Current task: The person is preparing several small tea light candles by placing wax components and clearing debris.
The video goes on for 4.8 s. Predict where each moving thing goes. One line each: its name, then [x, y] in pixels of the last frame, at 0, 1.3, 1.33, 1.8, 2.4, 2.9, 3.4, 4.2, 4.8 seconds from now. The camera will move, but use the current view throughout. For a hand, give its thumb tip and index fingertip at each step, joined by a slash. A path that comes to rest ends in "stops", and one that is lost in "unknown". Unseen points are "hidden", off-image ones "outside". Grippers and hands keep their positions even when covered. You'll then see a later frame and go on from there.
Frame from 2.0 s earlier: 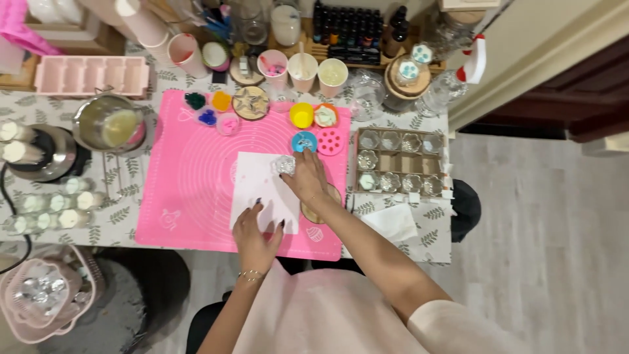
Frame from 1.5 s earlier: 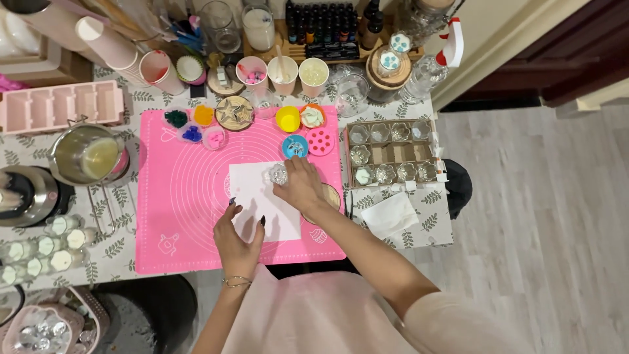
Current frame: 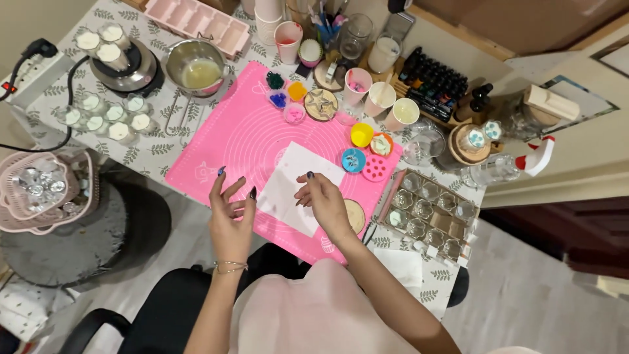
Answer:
pink perforated basket of empty tea light cups: [39, 184] [39, 184] [39, 184] [39, 184] [48, 177] [46, 182] [49, 178] outside [102, 108]
left hand: [252, 199]/[221, 173] [155, 261]/[135, 255] [149, 255]/[129, 249] [49, 200]/[36, 191] [37, 201]/[48, 206] [66, 204]/[76, 203] [66, 196]/[76, 195] outside [27, 143]/[46, 142]
right hand: [311, 176]/[298, 183] [312, 209]/[302, 207] [307, 207]/[298, 205] [169, 149]/[163, 143] [148, 116]/[145, 112] [155, 129]/[153, 126] [133, 111]/[130, 109] [49, 109]/[48, 106] [178, 132]/[178, 116]

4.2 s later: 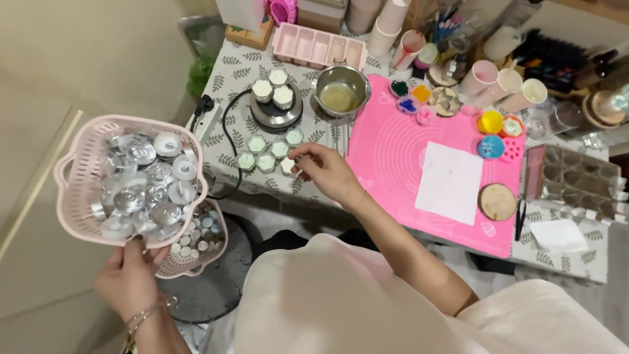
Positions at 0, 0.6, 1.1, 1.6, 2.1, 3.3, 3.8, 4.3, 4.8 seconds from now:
pink perforated basket of empty tea light cups: [133, 182] [334, 149] [446, 187] [421, 180] [397, 184] [395, 178] stops
aluminium tea light cup: hidden hidden hidden [450, 180] [468, 173] [449, 149] stops
aluminium tea light cup: hidden hidden hidden hidden hidden [423, 163] [457, 164] [454, 161] [464, 153]
left hand: [137, 238]/[141, 231] [300, 193]/[301, 189] [411, 197]/[409, 189] [388, 187]/[386, 176] [369, 185]/[362, 183] [367, 180]/[362, 178] stops
right hand: [301, 159]/[293, 157] [427, 157]/[409, 144] [498, 193]/[502, 175] [453, 181]/[453, 172] [476, 172]/[477, 172] [413, 167]/[421, 163] [458, 167]/[456, 167] [458, 166]/[458, 166] [443, 164]/[446, 163]

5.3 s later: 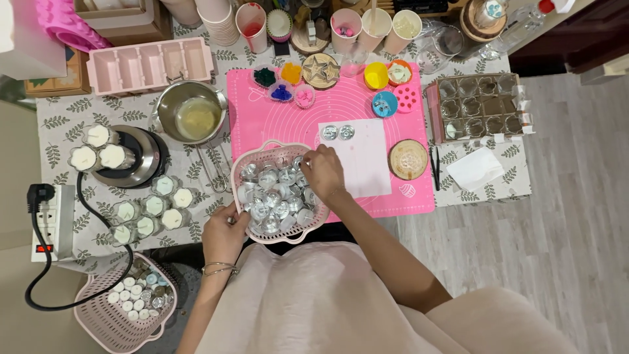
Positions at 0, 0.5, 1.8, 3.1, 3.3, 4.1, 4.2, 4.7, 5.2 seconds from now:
aluminium tea light cup: [300, 163] [311, 156] [362, 132] stops
aluminium tea light cup: hidden hidden hidden hidden hidden [246, 171] [245, 169] [316, 142] [332, 150]
right hand: [305, 165]/[306, 161] [319, 158]/[317, 150] [359, 138]/[364, 118] [300, 175]/[296, 165] [297, 172]/[298, 164] [260, 181]/[252, 173] [259, 181]/[252, 171] [317, 158]/[313, 152] [334, 162]/[333, 159]

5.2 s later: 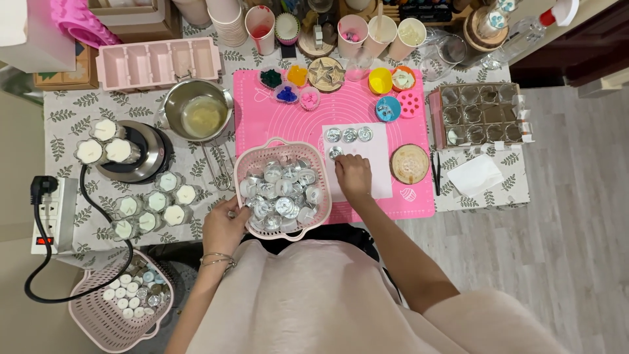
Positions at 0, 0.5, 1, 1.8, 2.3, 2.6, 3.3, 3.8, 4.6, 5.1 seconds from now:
aluminium tea light cup: hidden [282, 206] [283, 204] [319, 167] [351, 151] stops
aluminium tea light cup: hidden hidden hidden hidden hidden hidden [297, 188] [358, 158] [365, 148] [365, 148]
right hand: [337, 164]/[336, 161] [306, 195]/[306, 187] [291, 199]/[293, 197] [329, 165]/[330, 165] [360, 150]/[362, 150] [362, 153]/[365, 149] [299, 198]/[302, 195] [364, 159]/[367, 160] [350, 165]/[347, 166] [299, 200]/[303, 201]

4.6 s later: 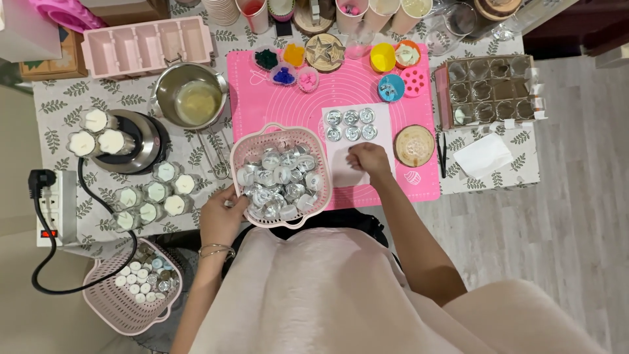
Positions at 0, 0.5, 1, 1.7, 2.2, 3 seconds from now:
left hand: [245, 199]/[241, 184] [245, 200]/[241, 184] [248, 202]/[246, 188] [305, 206]/[293, 168] [303, 197]/[297, 171] [273, 199]/[264, 167]
right hand: [353, 150]/[350, 151] [301, 189]/[305, 189] [300, 188]/[303, 189] [304, 182]/[309, 181] [311, 182]/[309, 175] [354, 156]/[353, 152]

